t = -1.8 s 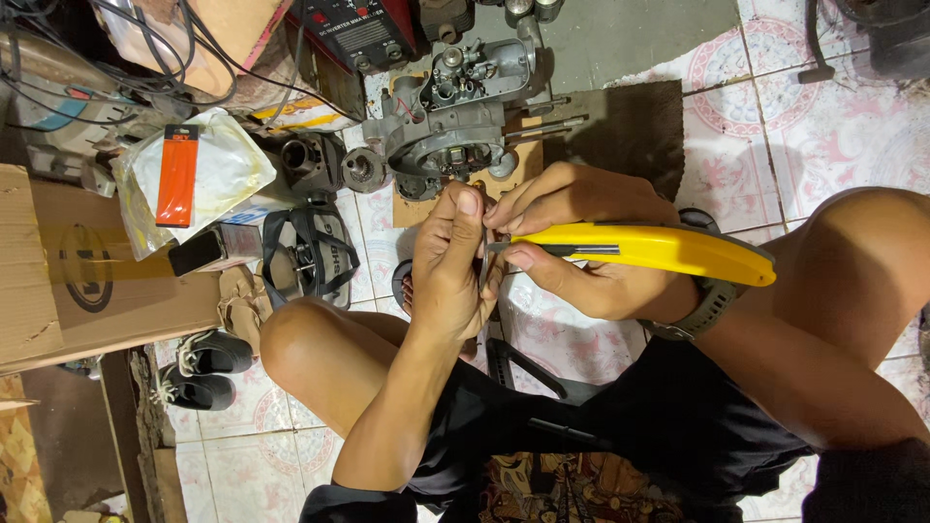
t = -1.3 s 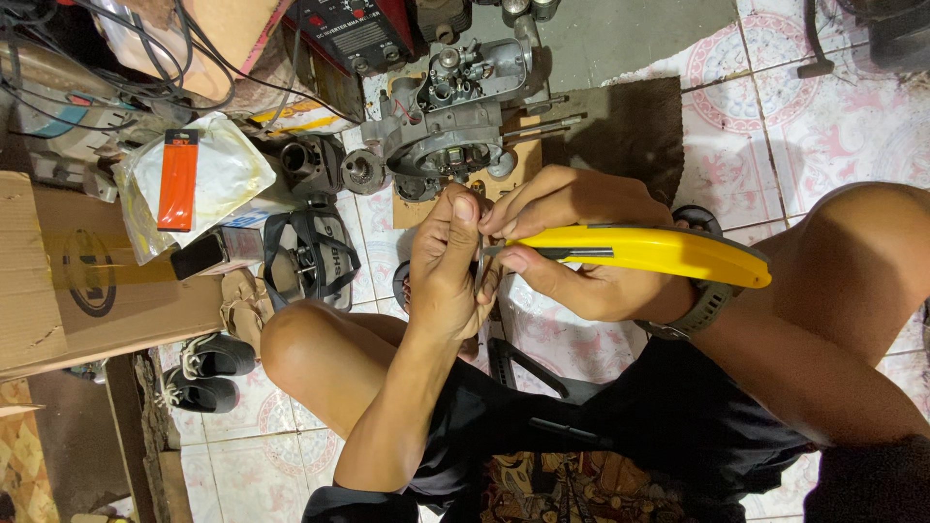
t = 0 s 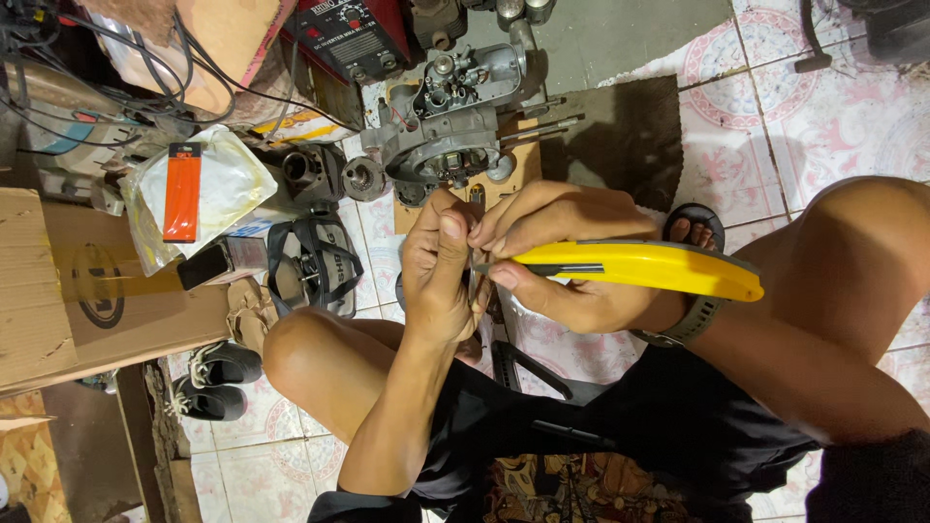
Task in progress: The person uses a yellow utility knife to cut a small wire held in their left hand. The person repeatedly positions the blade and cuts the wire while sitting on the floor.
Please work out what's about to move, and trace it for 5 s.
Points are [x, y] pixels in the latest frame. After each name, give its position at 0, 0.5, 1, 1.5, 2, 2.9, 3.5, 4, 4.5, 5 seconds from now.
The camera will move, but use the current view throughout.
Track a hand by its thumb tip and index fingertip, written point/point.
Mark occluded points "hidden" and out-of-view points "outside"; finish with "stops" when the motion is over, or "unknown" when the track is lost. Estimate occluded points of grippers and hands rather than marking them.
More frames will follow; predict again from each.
left hand: [450, 217]/[457, 238] [450, 214]/[462, 232] [450, 223]/[457, 241] [449, 220]/[459, 238] [453, 214]/[467, 238] [455, 207]/[465, 235] [452, 204]/[465, 233] [454, 206]/[466, 235] [457, 225]/[464, 236] [457, 232]/[446, 222]

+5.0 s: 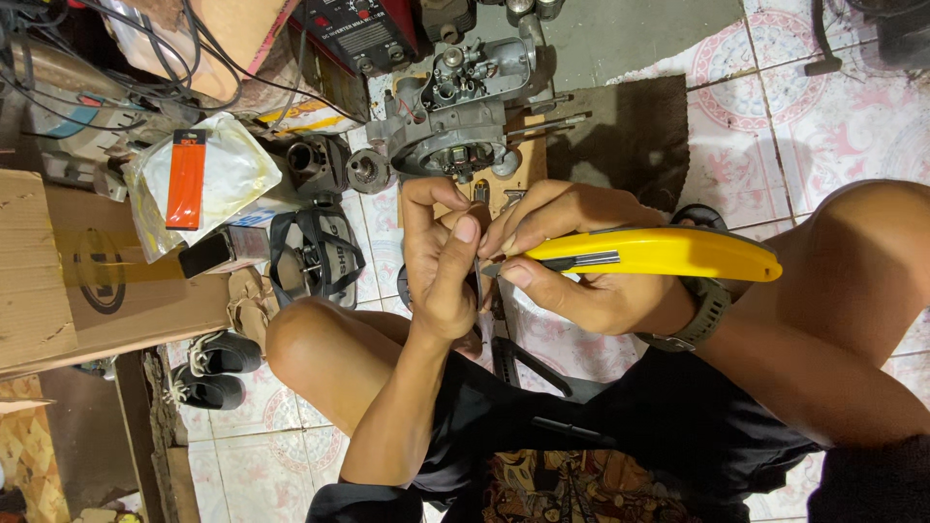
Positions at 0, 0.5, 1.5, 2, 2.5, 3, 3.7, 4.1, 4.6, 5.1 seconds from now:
yellow utility knife: [639, 251] [637, 253] [631, 275] [632, 266] [625, 261] [627, 264] [624, 264] [622, 259] [622, 264] [627, 242]
left hand: [470, 223]/[458, 213] [463, 214]/[459, 202] [465, 210]/[458, 204] [467, 208]/[459, 196] [463, 205]/[459, 197] [466, 203]/[463, 196] [464, 202]/[458, 194] [463, 203]/[457, 199] [464, 201]/[457, 196] [467, 208]/[455, 200]

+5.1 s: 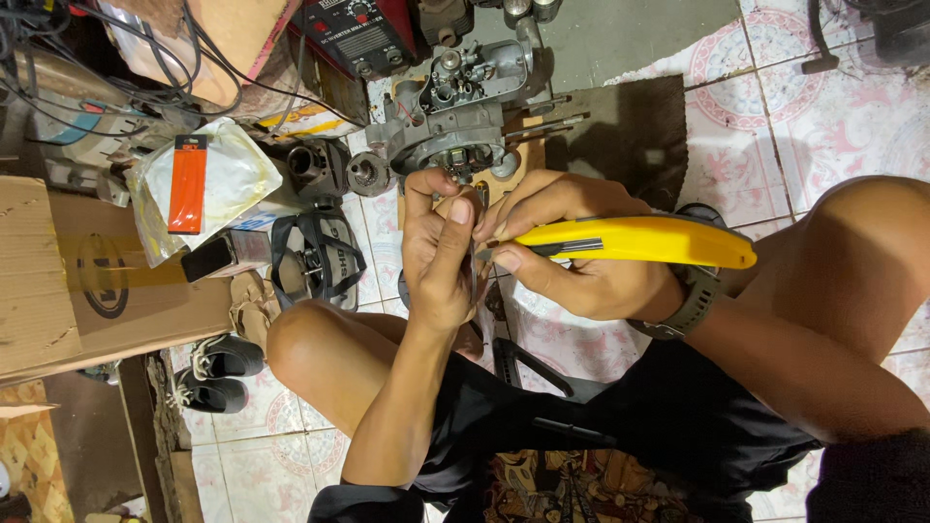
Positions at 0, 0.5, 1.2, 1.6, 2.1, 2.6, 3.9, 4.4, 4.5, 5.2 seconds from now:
yellow utility knife: [622, 240] [624, 246] [626, 250] [625, 254] [623, 264] [623, 269] [655, 244] [602, 202] [601, 201] [583, 285]
thin dark wire: [474, 267] [475, 271] [475, 271] [474, 270] [473, 271] [474, 268] [468, 265] [475, 217] [473, 212] [465, 219]
left hand: [464, 208]/[452, 199] [465, 212]/[453, 200] [466, 214]/[454, 202] [466, 214]/[451, 202] [464, 213]/[448, 204] [466, 210]/[454, 204] [445, 204]/[430, 202] [484, 226]/[470, 177] [480, 217]/[470, 188] [417, 185]/[484, 149]
right hand: [499, 257]/[504, 231] [500, 265]/[505, 238] [499, 269]/[505, 238] [498, 272]/[502, 246] [498, 281]/[496, 259] [497, 276]/[498, 249] [524, 242]/[523, 227] [502, 252]/[500, 245] [500, 250]/[493, 240] [483, 254]/[475, 260]

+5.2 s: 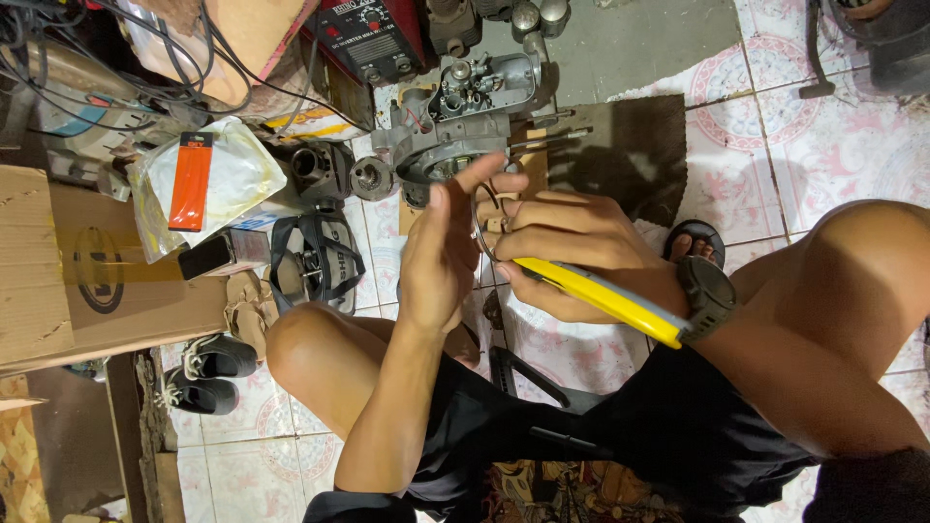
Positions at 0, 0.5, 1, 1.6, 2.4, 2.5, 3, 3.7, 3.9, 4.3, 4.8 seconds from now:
yellow utility knife: [596, 293] [675, 231] [685, 242] [687, 248] [679, 270] [676, 270] [672, 269] [694, 247] [692, 248] [684, 245] [682, 250]
thin dark wire: [480, 225] [493, 231] [511, 244] [508, 252] stops
left hand: [433, 191]/[498, 158] [512, 261]/[479, 165] [532, 282]/[514, 192] [531, 290]/[513, 200] [530, 290]/[512, 201] [529, 290]/[512, 201] [527, 286]/[513, 198] [531, 290]/[517, 202] [529, 290]/[513, 195] [533, 297]/[516, 201] [533, 296]/[517, 200]
right hand: [498, 260]/[490, 266] [554, 227]/[548, 219] [543, 250]/[550, 231] [541, 253]/[547, 234] [537, 265]/[541, 244] [536, 271]/[539, 251] [535, 268]/[538, 245] [549, 252]/[557, 224] [542, 253]/[555, 220] [540, 257]/[548, 230] [538, 259]/[545, 232]

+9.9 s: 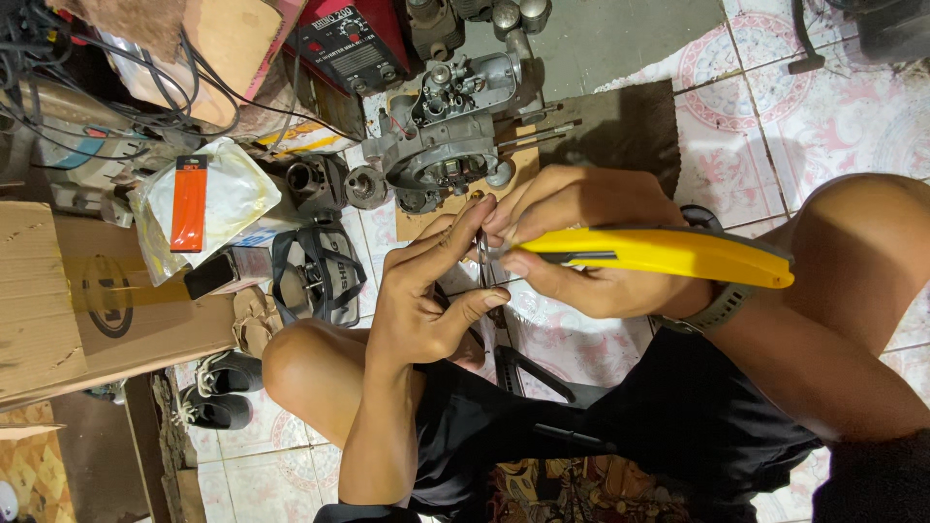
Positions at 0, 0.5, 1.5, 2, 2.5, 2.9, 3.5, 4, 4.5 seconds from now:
yellow utility knife: [639, 250] [636, 242] [659, 235] [654, 240] [650, 239] [646, 234] [646, 245] [644, 245] [648, 236]
right hand: [506, 261]/[510, 238] [506, 254]/[506, 227] [515, 252]/[524, 228] [513, 252]/[518, 232] [511, 258]/[518, 235] [513, 248]/[517, 225] [509, 258]/[516, 235] [507, 256]/[511, 233] [512, 248]/[524, 224]

